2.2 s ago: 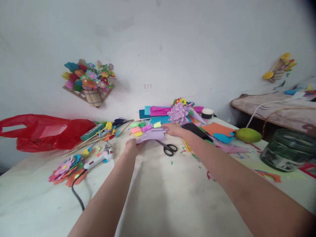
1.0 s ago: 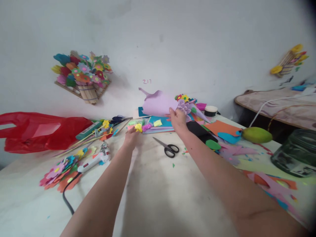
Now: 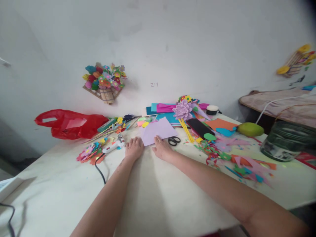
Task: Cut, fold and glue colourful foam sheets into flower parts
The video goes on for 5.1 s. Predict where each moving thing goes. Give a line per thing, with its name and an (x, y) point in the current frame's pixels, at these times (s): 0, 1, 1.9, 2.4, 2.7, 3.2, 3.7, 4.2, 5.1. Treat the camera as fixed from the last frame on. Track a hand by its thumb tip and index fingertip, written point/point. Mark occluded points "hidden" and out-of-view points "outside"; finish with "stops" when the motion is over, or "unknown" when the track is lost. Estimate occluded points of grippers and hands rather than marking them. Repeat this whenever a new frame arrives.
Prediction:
lilac foam sheet: (157, 131) (153, 134) (148, 128) (147, 124) (147, 123) (155, 137) (179, 121) (151, 137) (146, 139)
black-handled scissors: (172, 140) (172, 140) (176, 138) (180, 138) stops
right hand: (153, 148)/(155, 137) (163, 145)/(158, 140) (163, 144)/(165, 139) (164, 141)/(163, 139) (163, 138)/(161, 138) (161, 137)/(158, 137) (169, 129)/(168, 126) (161, 148)/(159, 149) (160, 146)/(163, 134)

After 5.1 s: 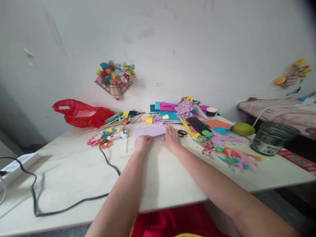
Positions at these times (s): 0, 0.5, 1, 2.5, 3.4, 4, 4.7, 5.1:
left hand: (152, 138)/(153, 138) (151, 137)/(152, 137) (154, 142)/(154, 140) (155, 142)/(154, 142) (155, 141)/(153, 143) (155, 141)/(151, 143) stops
right hand: (162, 138)/(165, 128) (168, 136)/(169, 131) (170, 130)/(172, 132) (160, 142)/(160, 141) (158, 141)/(161, 141) (158, 141)/(162, 142) (161, 141)/(165, 141) (157, 140)/(158, 136)

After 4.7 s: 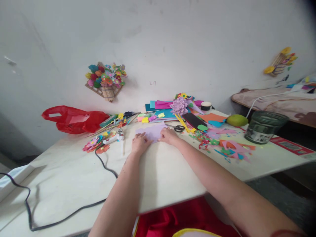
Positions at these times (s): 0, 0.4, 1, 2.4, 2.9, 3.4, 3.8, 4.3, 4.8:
left hand: (152, 141)/(148, 143) (151, 141)/(147, 144) (149, 142)/(146, 144) (144, 143)/(141, 142) (143, 143)/(140, 144) (143, 144)/(140, 145) (143, 144)/(141, 135) unknown
right hand: (158, 140)/(162, 139) (154, 139)/(154, 135) (157, 137)/(155, 132) (151, 142)/(152, 141) (150, 141)/(153, 141) (151, 141)/(154, 141) (150, 141)/(151, 135) (148, 142)/(152, 133) (147, 141)/(150, 133)

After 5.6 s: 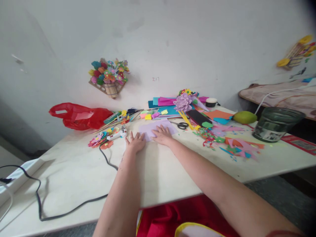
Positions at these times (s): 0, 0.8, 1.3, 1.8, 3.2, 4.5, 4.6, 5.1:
left hand: (144, 139)/(143, 134) (143, 136)/(139, 132) (143, 137)/(139, 132) (140, 138)/(137, 132) (138, 136)/(138, 134) (145, 136)/(143, 132) stops
right hand: (151, 138)/(152, 130) (148, 144)/(145, 140) (148, 143)/(145, 140) (147, 144)/(144, 140) (144, 145)/(141, 140) (148, 147)/(147, 138) (148, 146)/(147, 138) (152, 143)/(149, 139)

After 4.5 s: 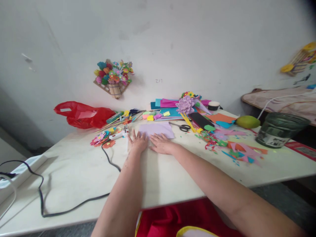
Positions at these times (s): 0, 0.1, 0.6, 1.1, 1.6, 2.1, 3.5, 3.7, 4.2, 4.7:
lilac foam sheet: (156, 130) (156, 130) (155, 130) (154, 131) (153, 131) (153, 132) (151, 132) stops
left hand: (147, 137)/(145, 133) (147, 137)/(145, 133) (147, 137)/(144, 133) (147, 137)/(144, 133) (153, 137)/(149, 132) (153, 138)/(149, 133) (155, 138)/(154, 133) stops
right hand: (150, 147)/(149, 139) (150, 147)/(149, 139) (154, 144)/(151, 140) (157, 139)/(157, 138) (155, 140)/(157, 140) (158, 140)/(161, 139) (157, 140)/(160, 140) (159, 140)/(162, 140) (162, 140)/(165, 140) (159, 141)/(162, 141)

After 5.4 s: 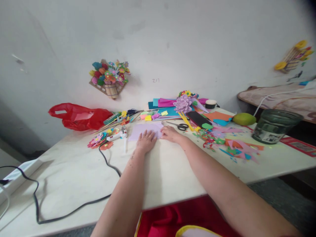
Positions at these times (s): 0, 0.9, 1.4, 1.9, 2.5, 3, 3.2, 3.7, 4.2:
left hand: (156, 138)/(155, 132) (152, 136)/(151, 132) (152, 136)/(150, 132) (152, 136)/(150, 132) (151, 136)/(150, 132) (148, 136)/(146, 133) stops
right hand: (162, 137)/(162, 137) (165, 137)/(167, 138) (165, 136)/(164, 133) (156, 136)/(157, 129) (165, 135)/(165, 129) (166, 134)/(166, 126) (159, 135)/(161, 127) (153, 137)/(154, 129) (167, 131)/(166, 127)

